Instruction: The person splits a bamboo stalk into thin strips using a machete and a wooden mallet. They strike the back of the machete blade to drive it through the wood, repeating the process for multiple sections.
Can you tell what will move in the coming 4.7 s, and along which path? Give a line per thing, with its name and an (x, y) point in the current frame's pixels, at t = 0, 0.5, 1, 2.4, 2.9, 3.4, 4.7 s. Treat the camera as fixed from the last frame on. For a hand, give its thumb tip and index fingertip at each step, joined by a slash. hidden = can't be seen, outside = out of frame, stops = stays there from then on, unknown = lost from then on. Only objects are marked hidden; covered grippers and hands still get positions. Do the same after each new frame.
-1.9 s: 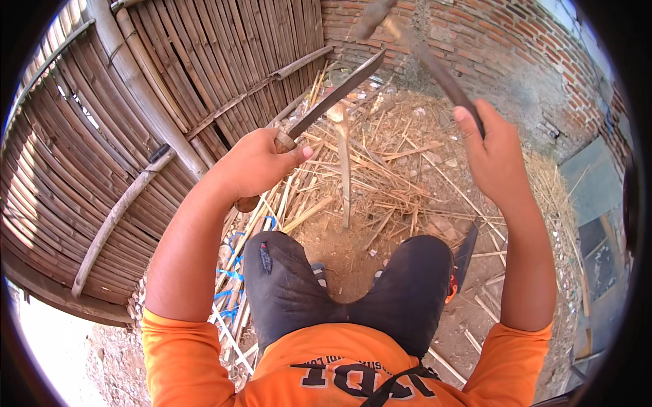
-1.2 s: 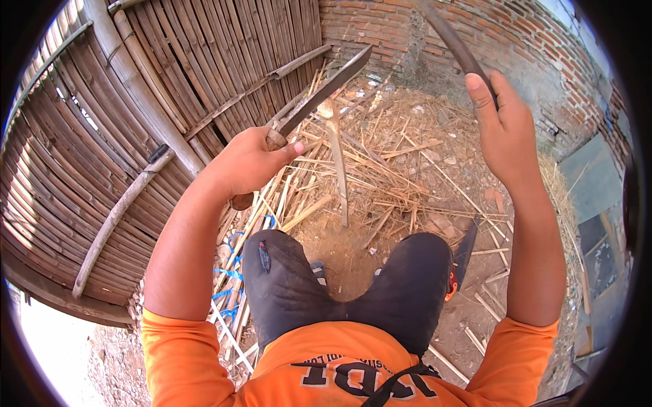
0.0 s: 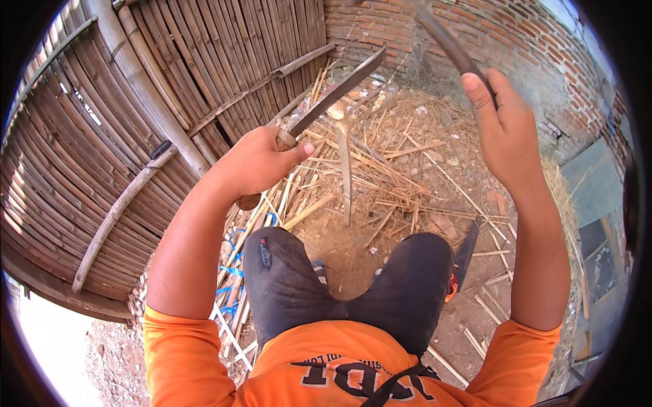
machete with wooden handle: (314, 114) (314, 112) (318, 115) (334, 113) (334, 115) (344, 119) (345, 124)
hammer with wooden handle: (441, 36) (481, 23) (453, 41) (476, 50) (423, 96) (417, 106) (419, 112)
bamboo stalk: (345, 163) (346, 162) (349, 164) (358, 164) (358, 165) (362, 168) (362, 172)
left hand: (312, 150)/(282, 159) (313, 150)/(282, 157) (317, 154)/(284, 159) (325, 150)/(289, 150) (329, 152)/(290, 151) (335, 157)/(298, 154) (332, 159)/(299, 159)
right hand: (462, 79)/(476, 99) (482, 75)/(489, 95) (469, 95)/(481, 112) (478, 85)/(478, 107) (458, 106)/(465, 123) (445, 127)/(459, 139) (454, 120)/(469, 137)

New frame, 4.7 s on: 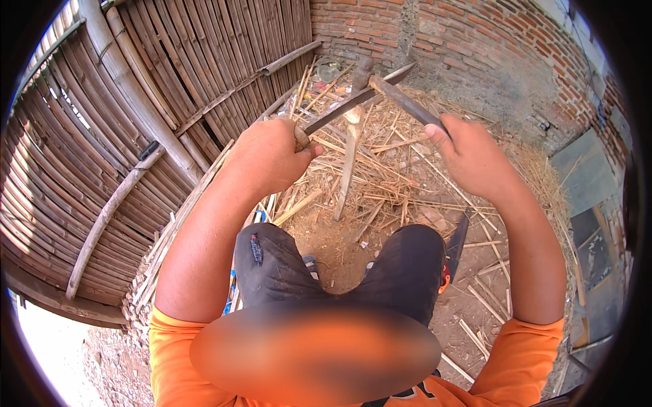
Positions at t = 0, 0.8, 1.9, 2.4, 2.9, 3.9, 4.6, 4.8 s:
machete with wooden handle: (330, 116) (318, 114) (313, 112) (314, 113) (312, 110) (304, 115) stops
hammer with wooden handle: (403, 102) (460, 33) (425, 73) (417, 74) (418, 88) (463, 36) (404, 84) (474, 17)
left hand: (318, 151)/(285, 153) (311, 151)/(278, 152) (305, 147)/(272, 149) (308, 151)/(277, 150) (291, 150)/(258, 143) (280, 159)/(250, 157) stops
right hand: (439, 108)/(455, 124) (472, 79)/(474, 103) (454, 97)/(465, 121) (443, 99)/(456, 122) (440, 112)/(456, 134) (459, 84)/(463, 109) (428, 106)/(444, 128) (473, 60)/(472, 93)

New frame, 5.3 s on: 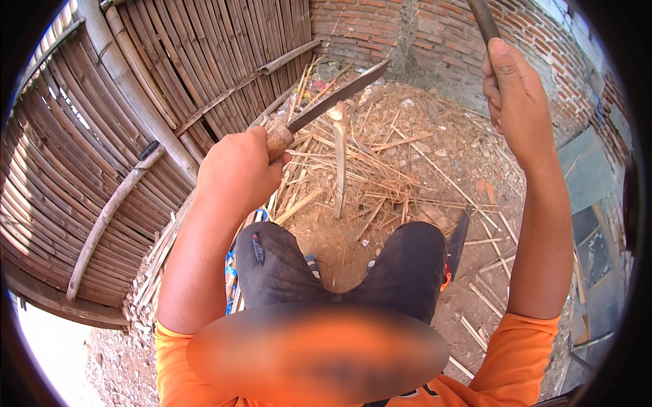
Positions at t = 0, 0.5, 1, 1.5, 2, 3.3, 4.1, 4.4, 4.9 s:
machete with wooden handle: (311, 115) (311, 115) (304, 114) (301, 113) (299, 115) (305, 120) (300, 117) stops
hammer with wooden handle: (480, 11) (446, 27) (451, 19) (457, 4) (448, 8) (376, 99) (404, 57) (450, 5) (455, 6)
bamboo stalk: (341, 159) (339, 160) (337, 160) (333, 159) (331, 160) (333, 162) (330, 161) stops
right hand: (480, 52)/(475, 84) (459, 73)/(461, 100) (465, 63)/(465, 95) (463, 46)/(469, 79) (455, 49)/(459, 85) (402, 118)/(425, 134) (430, 83)/(443, 107) (463, 41)/(466, 80) (457, 45)/(461, 75)

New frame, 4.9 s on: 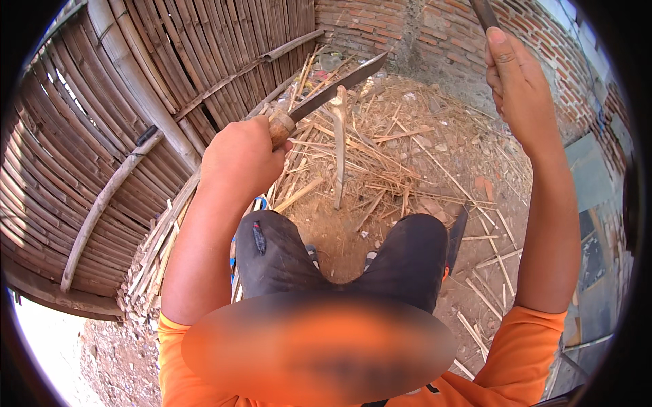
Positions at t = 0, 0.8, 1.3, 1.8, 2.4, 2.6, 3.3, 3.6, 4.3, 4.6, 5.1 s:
machete with wooden handle: (311, 104) (320, 110) (321, 110) (319, 121) (308, 130) (314, 128) (310, 133) (317, 130) (302, 125) (335, 128) (308, 107)
hammer with wooden handle: (480, 6) (417, 71) (422, 65) (416, 84) (425, 59) (403, 99) (395, 125) (422, 74) (427, 114) (424, 116) (446, 112)
bamboo stalk: (339, 149) (344, 149) (345, 146) (341, 146) (332, 144) (338, 142) (334, 135) (341, 130) (328, 127) (356, 126) (331, 119)
left hand: (287, 146)/(258, 144) (294, 148)/(265, 147) (294, 150)/(265, 148) (297, 159)/(270, 156) (292, 167)/(266, 164) (296, 166)/(273, 162) (293, 165)/(273, 161) (301, 163)/(281, 157) (273, 148)/(258, 135) (309, 152)/(290, 143) (280, 135)/(264, 125)
right hand: (481, 42)/(480, 72) (443, 92)/(459, 115) (447, 93)/(458, 115) (440, 100)/(454, 124) (443, 92)/(447, 114) (419, 120)/(431, 136) (418, 131)/(435, 141) (430, 104)/(435, 124) (433, 142)/(424, 159) (432, 142)/(425, 160) (451, 138)/(438, 154)

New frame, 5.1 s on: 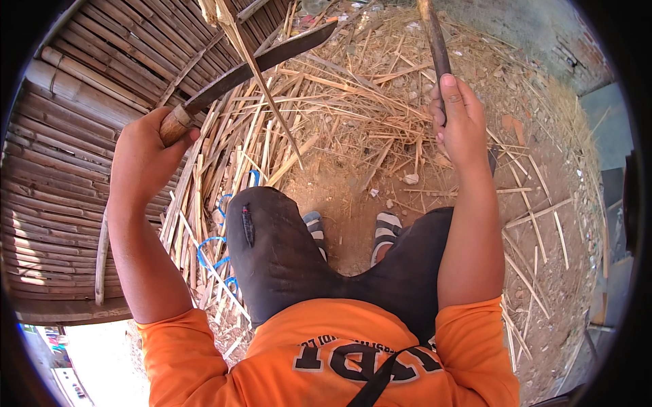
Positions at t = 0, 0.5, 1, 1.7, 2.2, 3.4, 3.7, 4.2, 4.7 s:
machete with wooden handle: (226, 82) (242, 103) (235, 108) (234, 118) (235, 125) (224, 130) (232, 133) (234, 142) (229, 147)
hammer with wooden handle: (434, 36) (450, 19) (376, 26) (325, 87) (316, 92) (304, 123) (311, 66) (331, 63) (344, 52)
bamboo stalk: (263, 84) (267, 100) (260, 100) (258, 105) (256, 108) (237, 110) (244, 108) (242, 111) (232, 118)
left hand: (197, 132)/(180, 125) (222, 149)/(205, 145) (209, 154)/(194, 151) (211, 159)/(191, 159) (212, 166)/(194, 166) (210, 170)/(194, 168) (214, 174)/(200, 172) (217, 180)/(202, 178) (215, 185)/(199, 186)
right hand: (448, 75)/(433, 100) (453, 73)/(441, 92) (384, 80)/(401, 101) (345, 109)/(366, 123) (337, 107)/(356, 121) (327, 137)/(348, 149) (321, 108)/(341, 119) (330, 106)/(343, 116) (338, 97)/(348, 111)

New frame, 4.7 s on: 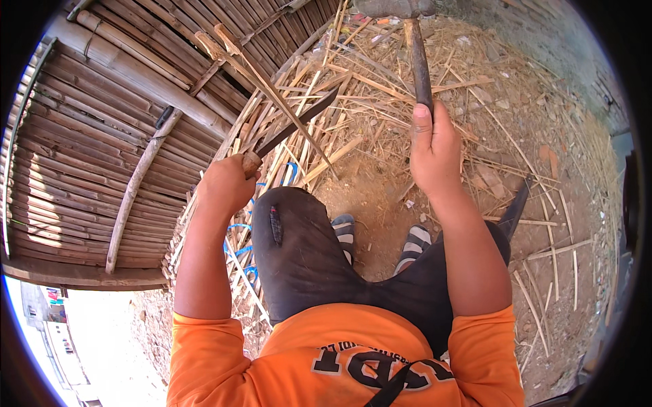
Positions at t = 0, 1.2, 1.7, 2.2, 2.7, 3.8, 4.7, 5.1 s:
machete with wooden handle: (278, 137) (307, 137) (328, 128) (310, 128) (309, 136) (320, 140) (316, 134) (314, 135)
hammer with wooden handle: (419, 62) (367, 123) (436, 69) (370, 138) (374, 117) (366, 132) (395, 80) (370, 107)
bamboo stalk: (285, 108) (320, 101) (345, 98) (316, 94) (317, 96) (327, 97) (326, 98) (318, 98)
left hand: (257, 175)/(240, 173) (285, 167)/(271, 162) (304, 158)/(290, 155) (292, 162)/(278, 160) (287, 166)/(275, 163) (292, 168)/(281, 164) (302, 160)/(283, 158) (299, 161)/(281, 158)
right hand: (408, 108)/(412, 123) (383, 144)/(395, 157) (442, 103)/(441, 121) (387, 151)/(403, 158) (386, 136)/(401, 144) (378, 151)/(392, 160) (394, 118)/(405, 132) (382, 132)/(395, 141)

